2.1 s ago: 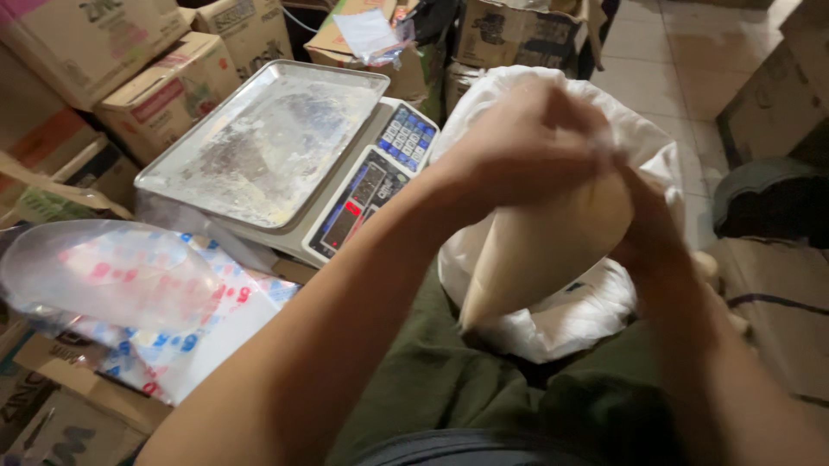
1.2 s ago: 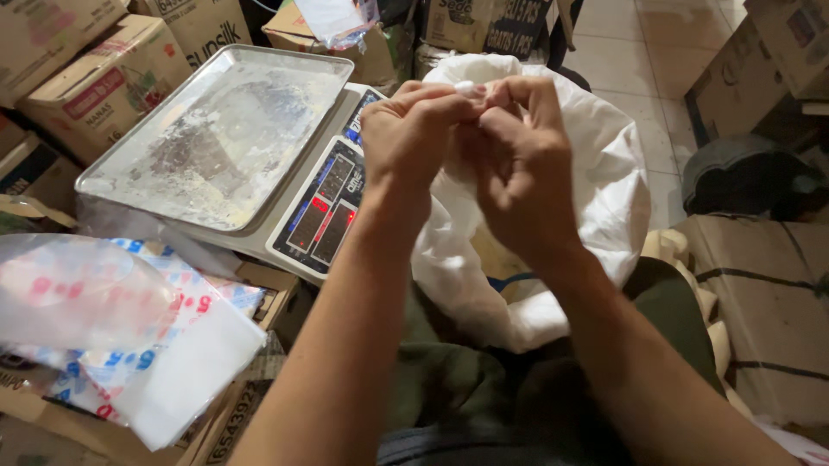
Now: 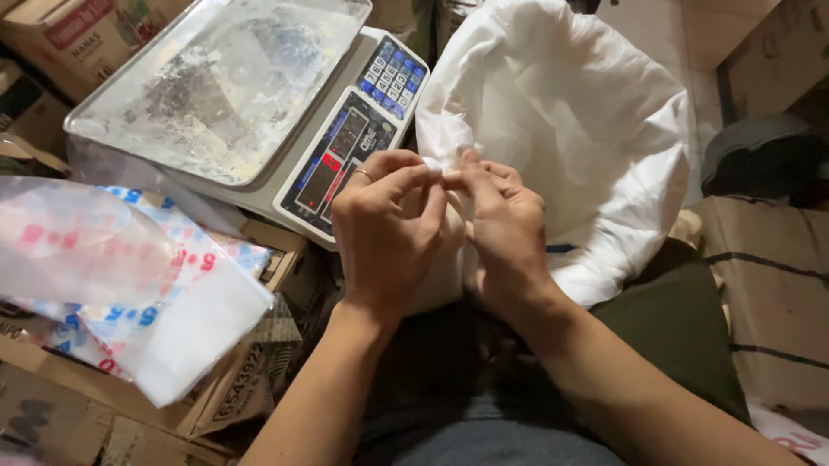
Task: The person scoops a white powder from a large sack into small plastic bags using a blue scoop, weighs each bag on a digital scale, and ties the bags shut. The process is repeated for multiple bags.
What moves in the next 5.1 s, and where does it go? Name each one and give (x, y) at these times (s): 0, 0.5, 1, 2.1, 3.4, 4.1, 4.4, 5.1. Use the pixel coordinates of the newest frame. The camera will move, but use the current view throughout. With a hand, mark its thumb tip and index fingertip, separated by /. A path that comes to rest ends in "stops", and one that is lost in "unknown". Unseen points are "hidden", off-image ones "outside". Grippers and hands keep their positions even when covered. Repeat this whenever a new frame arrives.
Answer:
small plastic bag filled with powder: (443, 259) (459, 273) (427, 278) (418, 282) (430, 287) (434, 273) (421, 277) (418, 273)
left hand: (439, 184)/(441, 170) (443, 224)/(442, 199) (400, 181)/(369, 143) (392, 194)/(349, 167) (405, 205)/(397, 213) (413, 221)/(428, 200) (413, 217)/(432, 211) (415, 199)/(431, 189)
right hand: (471, 166)/(455, 175) (436, 196)/(440, 188) (425, 204)/(427, 198) (412, 197)/(459, 167) (432, 229)/(428, 222) (435, 187)/(425, 210) (445, 158)/(438, 203) (448, 132)/(463, 171)

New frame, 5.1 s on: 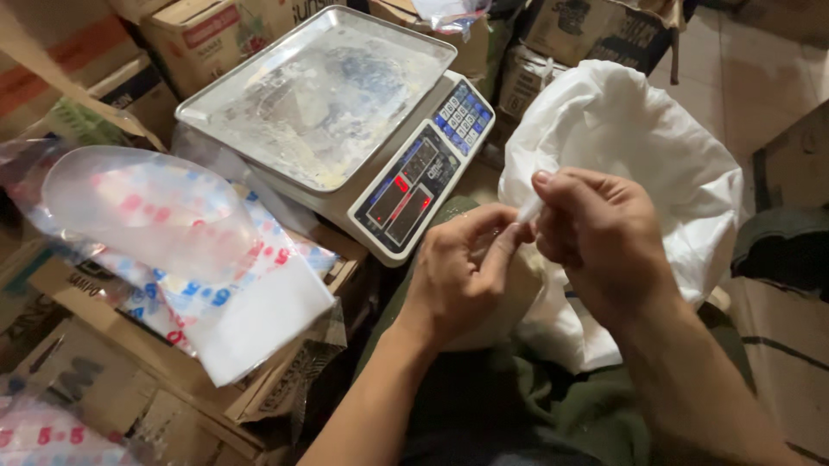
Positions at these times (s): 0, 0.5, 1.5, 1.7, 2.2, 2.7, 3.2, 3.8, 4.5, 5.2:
small plastic bag filled with powder: (508, 298) (568, 280) (815, 335) (780, 328) (729, 328) (720, 317) (720, 317) hidden hidden hidden
left hand: (513, 232)/(525, 226) (550, 160)/(574, 177) (805, 360)/(782, 334) (799, 383)/(780, 355) (770, 357)/(745, 340) (770, 347)/(750, 333) (724, 289)/(715, 273) (435, 254)/(437, 232) (264, 314)/(248, 300) (246, 297)/(204, 284)
right hand: (551, 180)/(559, 215) (623, 305)/(556, 260) (797, 345)/(762, 338) (797, 325)/(768, 322) (719, 318)/(698, 315) (698, 321)/(683, 317) (751, 298)/(768, 293) (576, 191)/(586, 169) (312, 295)/(302, 285) (259, 272)/(261, 269)

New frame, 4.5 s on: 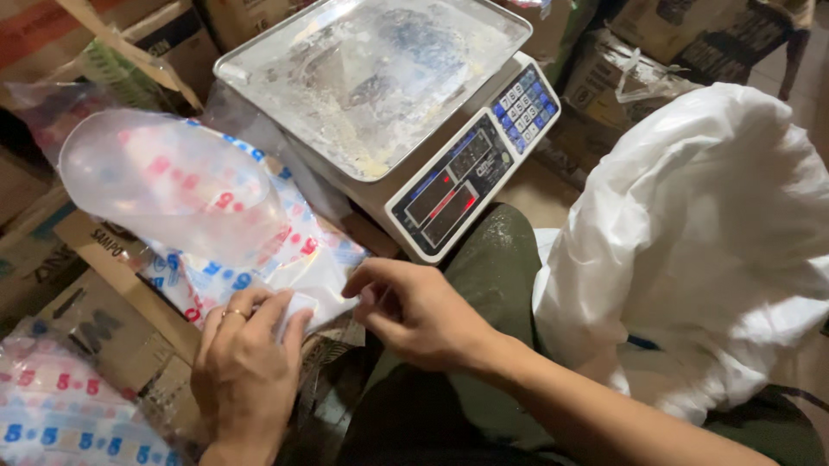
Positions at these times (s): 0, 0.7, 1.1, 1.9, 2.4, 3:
empty clear plastic bag: hidden (280, 294) (307, 271) (478, 230) (526, 289) (489, 271)
left hand: (303, 314)/(288, 295) (289, 301)/(245, 285) (305, 283)/(249, 263) (329, 283)/(286, 264) (452, 272)/(424, 254) (601, 318)/(586, 255)
right hand: (360, 308)/(350, 293) (304, 273)/(306, 268) (339, 232)/(334, 241) (608, 172)/(586, 181) (627, 241)/(630, 208) (604, 287)/(615, 245)

